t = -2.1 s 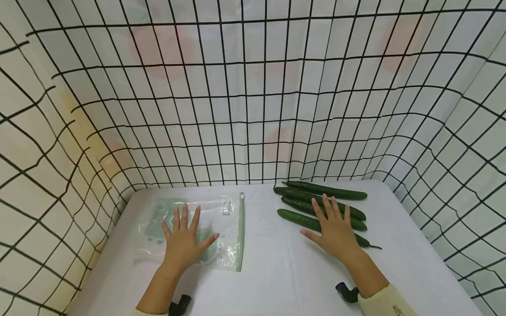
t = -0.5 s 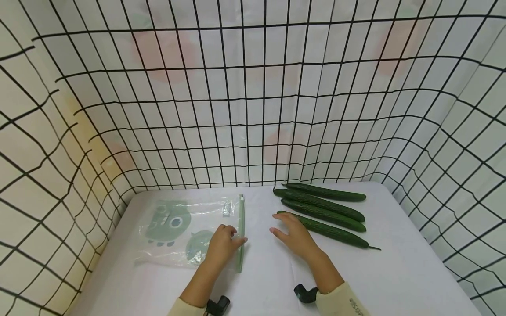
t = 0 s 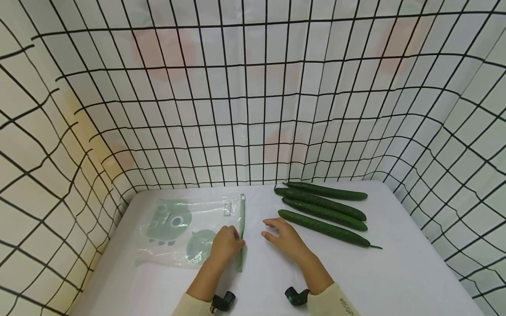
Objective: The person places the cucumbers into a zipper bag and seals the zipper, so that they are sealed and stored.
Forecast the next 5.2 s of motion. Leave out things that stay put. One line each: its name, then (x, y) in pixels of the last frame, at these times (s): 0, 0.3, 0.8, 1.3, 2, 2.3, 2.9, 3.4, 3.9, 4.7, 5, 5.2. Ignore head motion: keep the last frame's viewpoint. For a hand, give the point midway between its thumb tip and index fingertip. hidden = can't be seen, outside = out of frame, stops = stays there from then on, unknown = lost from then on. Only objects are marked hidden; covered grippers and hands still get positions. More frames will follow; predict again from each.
clear zipper bag with green print: (192, 232) (196, 231) (206, 231) (208, 229) (210, 229) (210, 227) (208, 226) (205, 226) (202, 225) stops
left hand: (244, 240) (243, 237) (249, 230) (239, 226) (224, 211) (228, 213) (230, 211) (226, 211) stops
right hand: (266, 226) (260, 229) (253, 223) (257, 225) (264, 225) (263, 224) (264, 219) (283, 218) (304, 217) (331, 222) (341, 229) (345, 231)

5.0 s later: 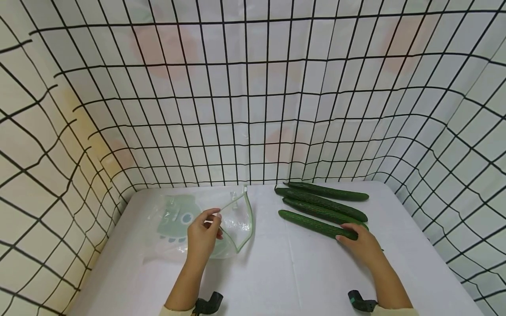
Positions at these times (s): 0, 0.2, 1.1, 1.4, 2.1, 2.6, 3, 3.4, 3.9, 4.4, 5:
clear zipper bag with green print: (199, 226) (199, 225) (199, 226) (198, 227) (200, 227) (202, 228) (206, 230) (208, 231) (210, 232) stops
green cucumber: (323, 228) (321, 227) (318, 227) (312, 225) (293, 226) (287, 224) (279, 223) (269, 222) (261, 221) (253, 220) (246, 221)
left hand: (224, 213) (225, 213) (225, 216) (226, 215) (230, 216) (234, 218) (239, 219) (241, 221) (244, 222) (247, 223) (251, 224)
right hand: (341, 230) (346, 232) (344, 229) (338, 227) (321, 226) (314, 226) (305, 224) (296, 223) (287, 221) (278, 220) (272, 220)

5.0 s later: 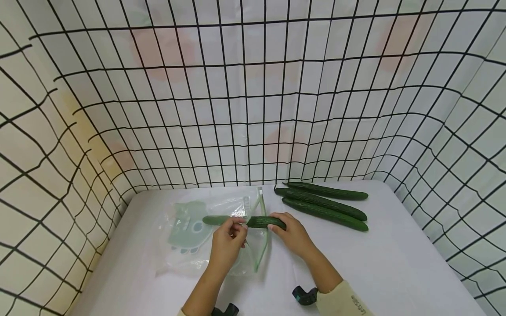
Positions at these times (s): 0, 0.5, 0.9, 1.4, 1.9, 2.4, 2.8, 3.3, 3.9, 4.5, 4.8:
green cucumber: (245, 221) (246, 225) (243, 224) (238, 223) (232, 228) (228, 225) (224, 223) (218, 221) stops
left hand: (251, 224) (251, 223) (255, 224) (258, 226) (257, 227) (250, 227) (250, 234) (247, 243) (244, 235) stops
right hand: (272, 220) (273, 223) (270, 223) (265, 221) (260, 224) (260, 226) (261, 226) (262, 225) (266, 222) (284, 215) (293, 211)

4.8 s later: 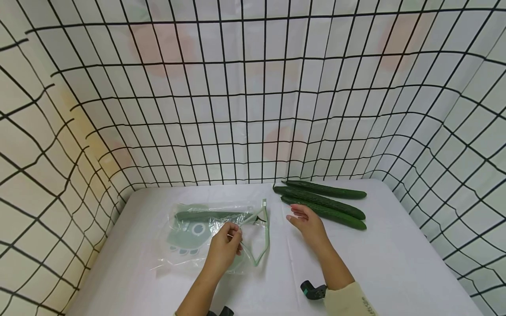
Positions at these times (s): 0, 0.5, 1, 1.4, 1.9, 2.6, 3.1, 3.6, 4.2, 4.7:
green cucumber: (324, 212) (324, 212) (324, 212) (324, 212) (324, 212) (321, 214) (320, 216) (321, 219) stops
right hand: (292, 210) (310, 205) (330, 201) (341, 201) (345, 204) (346, 213) (346, 218) (345, 222) (345, 225) (348, 227)

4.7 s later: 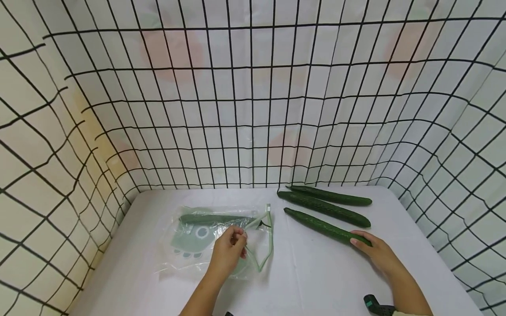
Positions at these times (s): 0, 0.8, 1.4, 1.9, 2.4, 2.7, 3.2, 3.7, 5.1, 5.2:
green cucumber: (327, 229) (328, 233) (322, 238) (315, 239) (309, 237) (307, 236) (299, 236) (287, 235) (264, 234) (264, 233)
right hand: (353, 235) (356, 237) (350, 241) (342, 240) (337, 237) (334, 236) (325, 235) (314, 234) (296, 231) (297, 231)

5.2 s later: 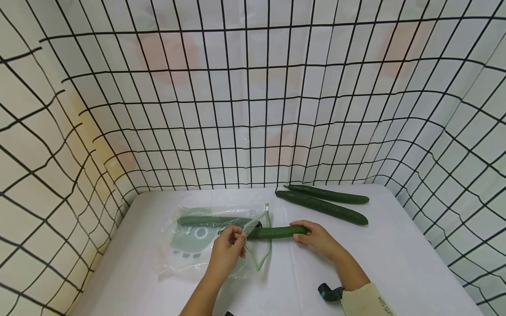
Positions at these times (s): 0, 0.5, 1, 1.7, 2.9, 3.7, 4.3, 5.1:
green cucumber: (263, 233) (258, 230) (247, 230) (239, 230) (226, 229) (218, 232) stops
right hand: (295, 229) (290, 227) (277, 228) (274, 228) (264, 228) (259, 233) (259, 236) (266, 224)

